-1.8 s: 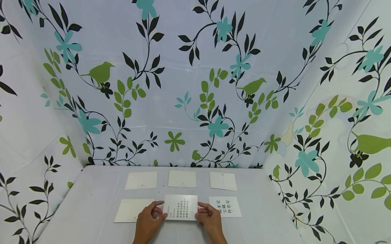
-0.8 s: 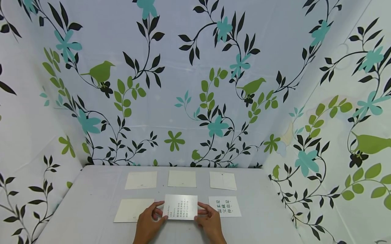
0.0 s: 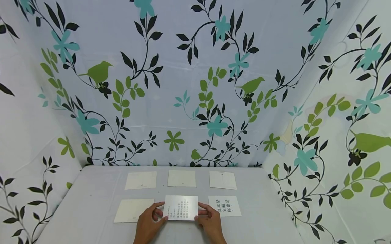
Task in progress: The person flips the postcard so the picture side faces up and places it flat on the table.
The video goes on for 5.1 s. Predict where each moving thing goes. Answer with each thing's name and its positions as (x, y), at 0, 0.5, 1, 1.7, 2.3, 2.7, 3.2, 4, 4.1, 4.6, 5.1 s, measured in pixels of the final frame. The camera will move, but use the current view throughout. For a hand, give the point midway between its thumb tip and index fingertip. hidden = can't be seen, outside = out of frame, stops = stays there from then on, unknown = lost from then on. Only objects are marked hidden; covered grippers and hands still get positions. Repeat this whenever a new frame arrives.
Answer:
left hand: (164, 209) (163, 211) (161, 212) (160, 212) (159, 212) (160, 211) (159, 211) (154, 212) (153, 213) (149, 216) (145, 218)
right hand: (194, 210) (193, 211) (192, 211) (192, 212) (193, 213) (192, 214) (193, 214) (186, 211) (185, 211) (180, 212) (174, 212)

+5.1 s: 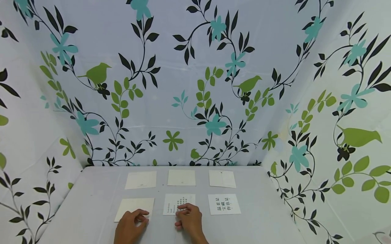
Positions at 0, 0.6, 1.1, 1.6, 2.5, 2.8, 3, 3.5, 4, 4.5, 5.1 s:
left hand: (145, 217) (138, 214) (131, 210) (122, 208) (115, 208) (115, 209) (115, 209) (117, 209) (113, 207) stops
right hand: (174, 210) (168, 211) (162, 212) (157, 212) (146, 216) (144, 217) (143, 218) (142, 218) (144, 216) (147, 211) (147, 211)

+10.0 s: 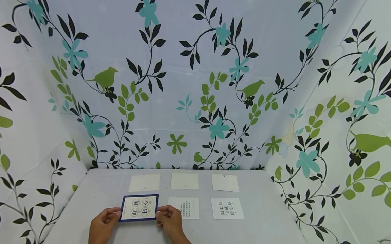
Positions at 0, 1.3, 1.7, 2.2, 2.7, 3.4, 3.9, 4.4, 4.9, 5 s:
left hand: (116, 210) (120, 210) (121, 210) (121, 210) (122, 210) (121, 209) (122, 200) (123, 194) (122, 191) (122, 191)
right hand: (154, 212) (157, 214) (157, 212) (155, 212) (153, 213) (154, 212) (154, 205) (155, 195) (154, 189) (154, 188)

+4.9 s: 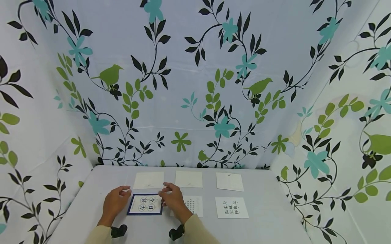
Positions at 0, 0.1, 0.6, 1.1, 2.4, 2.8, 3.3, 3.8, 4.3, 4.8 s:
left hand: (126, 188) (127, 188) (128, 185) (128, 184) (129, 182) stops
right hand: (158, 187) (158, 186) (158, 183) (157, 181) (156, 181) (154, 182) (157, 179) (162, 177) stops

